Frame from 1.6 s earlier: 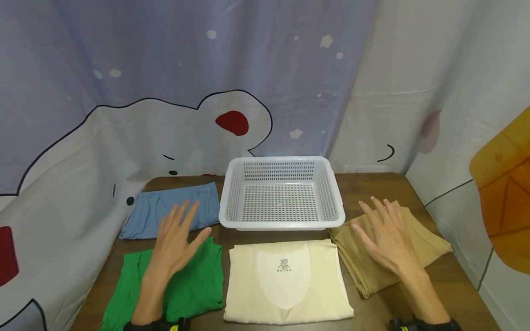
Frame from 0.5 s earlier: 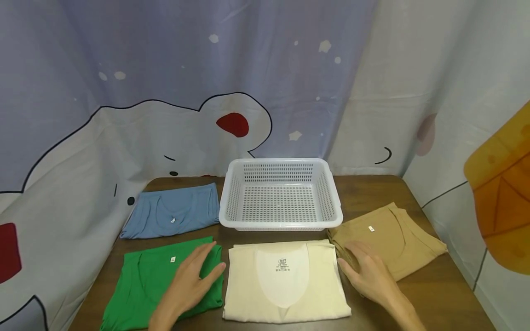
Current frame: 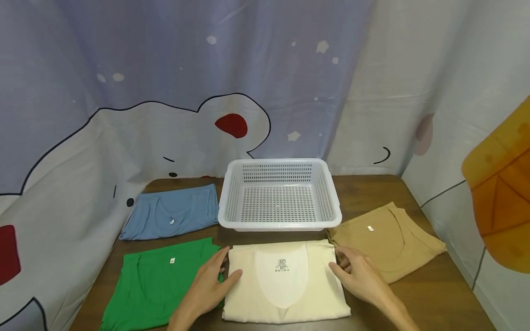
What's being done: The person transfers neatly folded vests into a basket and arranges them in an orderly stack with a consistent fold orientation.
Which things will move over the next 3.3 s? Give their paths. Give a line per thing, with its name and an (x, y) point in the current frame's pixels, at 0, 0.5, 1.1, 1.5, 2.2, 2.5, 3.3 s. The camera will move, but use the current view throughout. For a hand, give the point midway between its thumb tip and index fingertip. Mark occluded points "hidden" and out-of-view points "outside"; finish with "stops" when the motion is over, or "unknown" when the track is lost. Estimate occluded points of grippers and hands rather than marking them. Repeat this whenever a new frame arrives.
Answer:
cream folded vest: (285, 281) (285, 281) (285, 282) (287, 284) (287, 285) (287, 285) (284, 245)
left hand: (234, 255) (232, 253) (236, 258) (242, 264) (240, 265) (238, 265) (231, 225)
right hand: (327, 254) (326, 253) (323, 256) (319, 261) (321, 260) (323, 258) (330, 221)

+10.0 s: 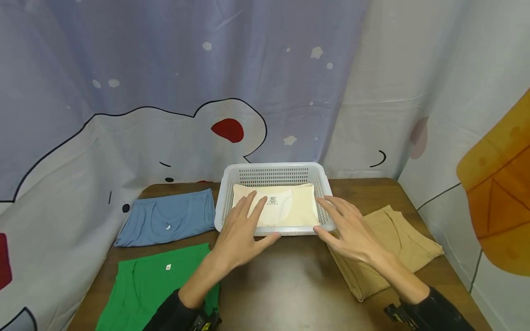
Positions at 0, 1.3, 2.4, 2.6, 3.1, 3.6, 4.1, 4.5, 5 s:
left hand: (270, 214) (349, 253) (339, 250) (337, 250) (335, 247) (337, 246) (346, 249) (349, 251) (346, 254)
right hand: (313, 212) (386, 223) (394, 218) (394, 220) (394, 218) (400, 221) (399, 229) (396, 234) (398, 238)

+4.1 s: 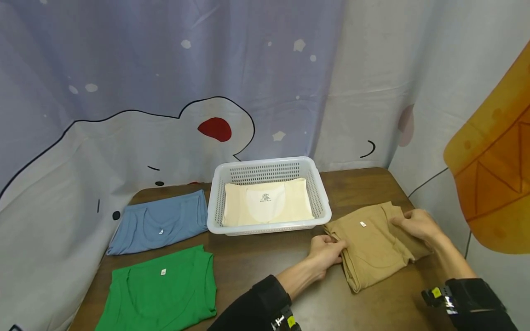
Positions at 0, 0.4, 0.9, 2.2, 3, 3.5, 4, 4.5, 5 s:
tan folded vest: (374, 244) (376, 244) (376, 248) (392, 256) (386, 244) (377, 232) (358, 219) (340, 208) (323, 203)
left hand: (340, 241) (343, 243) (340, 246) (348, 255) (342, 247) (327, 236) (311, 219) (290, 203) (274, 197)
right hand: (391, 217) (389, 222) (391, 226) (410, 224) (408, 213) (401, 208) (388, 199) (372, 193) (357, 186)

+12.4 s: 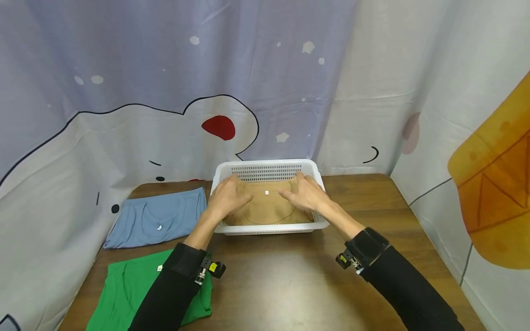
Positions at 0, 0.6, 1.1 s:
left hand: (240, 182) (244, 184) (234, 190)

